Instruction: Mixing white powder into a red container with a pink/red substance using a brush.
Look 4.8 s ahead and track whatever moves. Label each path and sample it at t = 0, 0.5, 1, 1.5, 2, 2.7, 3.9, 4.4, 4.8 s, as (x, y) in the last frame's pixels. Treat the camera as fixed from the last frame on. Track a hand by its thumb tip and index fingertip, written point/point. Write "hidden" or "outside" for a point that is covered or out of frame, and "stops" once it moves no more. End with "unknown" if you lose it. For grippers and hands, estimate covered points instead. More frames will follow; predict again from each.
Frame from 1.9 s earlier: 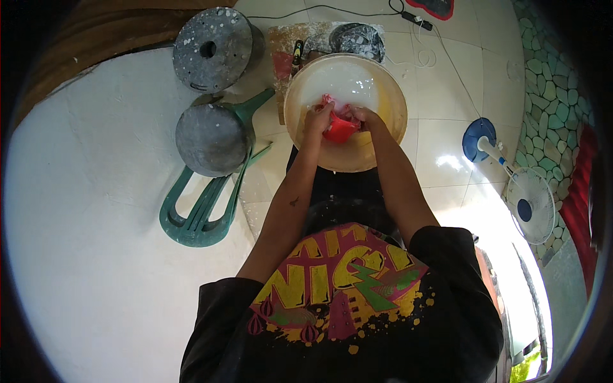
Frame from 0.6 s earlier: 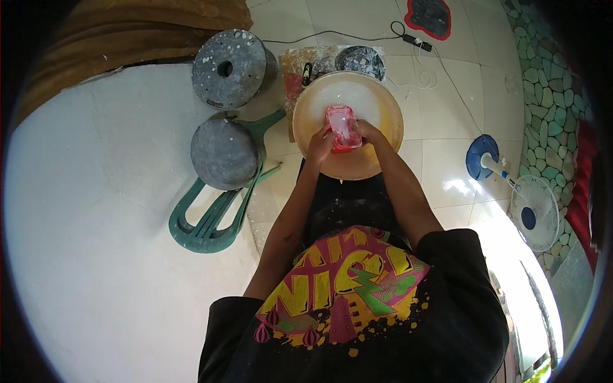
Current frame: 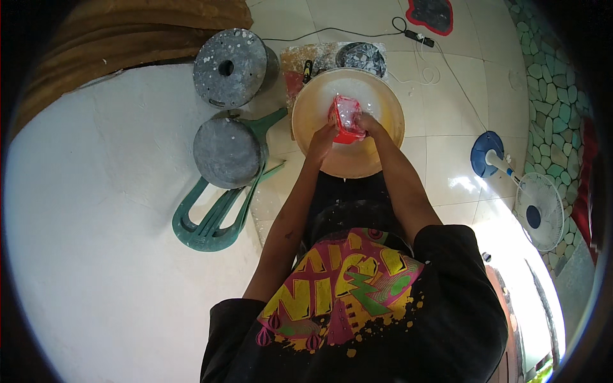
red plastic container: (347, 119) (361, 115) (373, 121) (329, 108) (306, 60) (309, 40) (332, 53) stops
left hand: (339, 128)/(338, 120) (327, 115)/(331, 113) (347, 110)/(350, 99) (304, 102)/(306, 92) (273, 50)/(288, 46) (282, 30)/(294, 30) (317, 43)/(320, 46) (319, 43)/(322, 49) (321, 41)/(324, 47)
right hand: (349, 114)/(349, 118) (373, 114)/(377, 102) (392, 125)/(393, 105) (406, 98)/(403, 84) (369, 68)/(365, 65) (368, 70)/(368, 64) (373, 66)/(371, 63) (381, 64)/(377, 61) (351, 47)/(347, 42)

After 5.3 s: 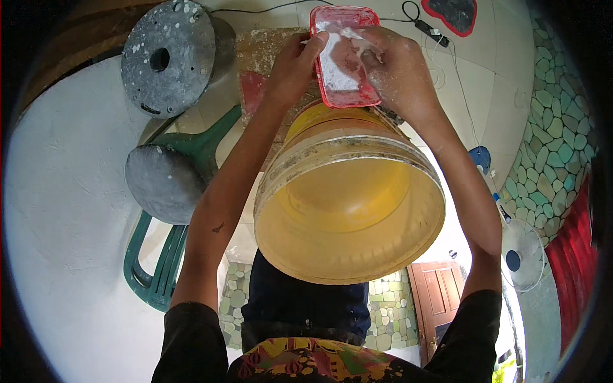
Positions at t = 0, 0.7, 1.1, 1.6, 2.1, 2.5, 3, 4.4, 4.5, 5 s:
red plastic container: (345, 57) (286, 45) (284, 50) (292, 58) (298, 60) (299, 60) (306, 61) (352, 64) stops
black plastic bag of powder: (383, 76) (372, 75) (366, 68) (373, 72) (377, 71) (374, 69) (372, 72) (400, 88) stops
left hand: (322, 34)/(317, 39) (251, 40)/(262, 35) (241, 42)/(258, 38) (254, 50)/(269, 49) (260, 50)/(274, 45) (259, 52)/(275, 53) (268, 51)/(282, 54) (328, 38)/(323, 43) stops
right hand: (358, 59)/(348, 42) (406, 94)/(406, 88) (334, 57)/(336, 44) (398, 100)/(395, 85) (349, 70)/(357, 63) (376, 88)/(383, 83) (371, 90)/(374, 79) (373, 57)/(364, 34) (368, 60)/(363, 38) (366, 64)/(366, 36)

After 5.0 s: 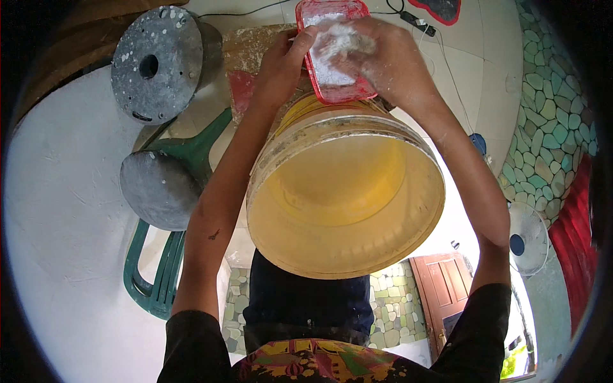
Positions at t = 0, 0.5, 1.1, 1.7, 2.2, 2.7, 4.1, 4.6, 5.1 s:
red plastic container: (335, 53) (334, 50) (325, 53) (325, 51) (327, 55) (326, 57) (313, 37) (355, 260) (329, 342)
left hand: (310, 30)/(306, 36) (302, 29)/(305, 37) (284, 36)/(300, 42) (289, 34)/(296, 40) (292, 34)/(298, 38) (295, 33)/(303, 42) (279, 18)/(279, 23) (275, 290)/(284, 177) (293, 359)/(263, 326)
right hand: (350, 49)/(348, 21) (424, 54)/(421, 40) (349, 84)/(358, 75) (399, 79)/(388, 68) (386, 51)/(369, 36) (327, 37)/(325, 26) (347, 31)/outside outside outside

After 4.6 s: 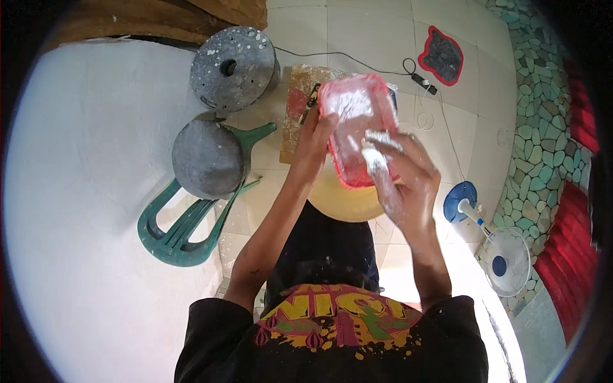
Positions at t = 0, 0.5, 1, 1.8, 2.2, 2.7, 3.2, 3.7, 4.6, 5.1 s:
red plastic container: (358, 127) (342, 193) (274, 198) (272, 177) (287, 184) (260, 204) (258, 207) (282, 185) (308, 188) (324, 170)
left hand: (334, 115)/(338, 102) (318, 202)/(307, 172) (241, 204)/(254, 181) (247, 175)/(251, 151) (259, 183)/(262, 158) (237, 210)/(238, 189) (230, 208)/(233, 182) (255, 194)/(265, 171) (244, 180)/(262, 154) (220, 177)/(248, 152)
right hand: (378, 163)/(377, 142) (452, 247)/(453, 235) (380, 196)/(382, 185) (369, 196)/(375, 187) (357, 157)/(360, 156) (341, 154)/(345, 155) (362, 165)/(363, 166) (357, 197)/(360, 177) (361, 202)/(359, 174) (374, 196)/(367, 169)

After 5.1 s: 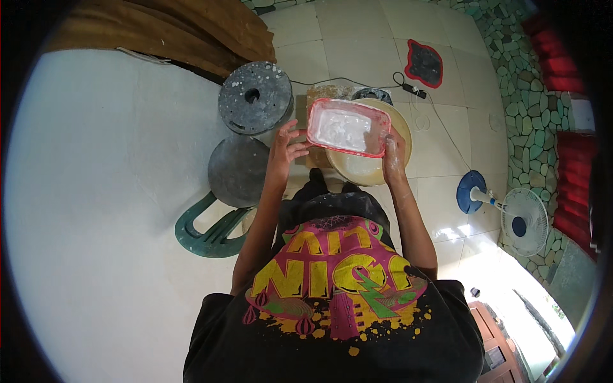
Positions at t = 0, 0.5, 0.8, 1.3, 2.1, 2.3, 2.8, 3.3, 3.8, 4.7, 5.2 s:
red plastic container: (349, 127) (351, 135) (355, 139) (357, 143) (351, 136) (346, 139) (260, 157) (248, 168) (257, 168) (263, 176) (279, 171)
red plastic scraper: (314, 115) (314, 115) (314, 115) (314, 115) (314, 115) (314, 115) (314, 115) (314, 115) (314, 115) (320, 114) (303, 94)
left hand: (280, 129)/(295, 122) (277, 129)/(293, 124) (281, 129)/(296, 126) (277, 133)/(291, 131) (277, 135)/(290, 133) (279, 136)/(292, 134) (230, 160)/(240, 146) (223, 172)/(234, 163) (230, 170)/(241, 165) (237, 177)/(245, 171) (246, 171)/(256, 161)
right hand: (385, 137)/(376, 123) (390, 141)/(378, 130) (392, 141)/(380, 131) (392, 143)/(381, 134) (383, 138)/(377, 130) (377, 142)/(370, 131) (303, 138)/(298, 134) (316, 123)/(321, 115) (326, 117)/(324, 103) (324, 112)/(324, 108) (311, 97)/(310, 91)

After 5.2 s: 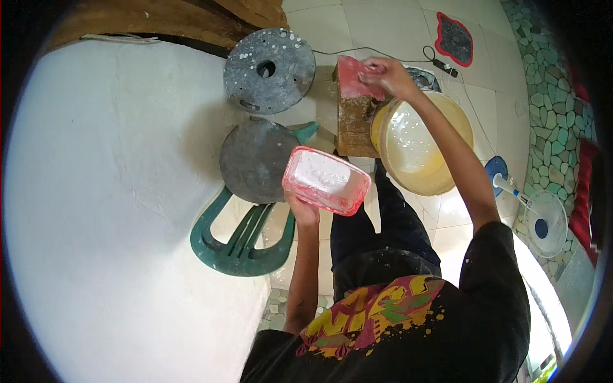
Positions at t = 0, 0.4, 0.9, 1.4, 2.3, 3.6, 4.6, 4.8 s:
red plastic container: (327, 181) (400, 193) (441, 198) (448, 208) (453, 207) (469, 204) (468, 207) (465, 209)
red plastic scraper: (359, 79) (440, 172) (496, 200) (539, 276) (494, 257) (491, 246) (495, 264) (496, 257)
left hand: (284, 183)/(293, 165) (347, 195)/(358, 164) (399, 197)/(434, 163) (407, 209)/(445, 165) (416, 205)/(449, 168) (437, 204)/(463, 159) (437, 210)/(461, 166) (435, 206)/(462, 167)
right hand: (364, 81)/(361, 72) (435, 177)/(432, 164) (484, 196)/(485, 180) (536, 238)/(546, 219) (479, 240)/(486, 220) (480, 227)/(486, 210) (484, 242)/(495, 223) (483, 237)/(492, 219)

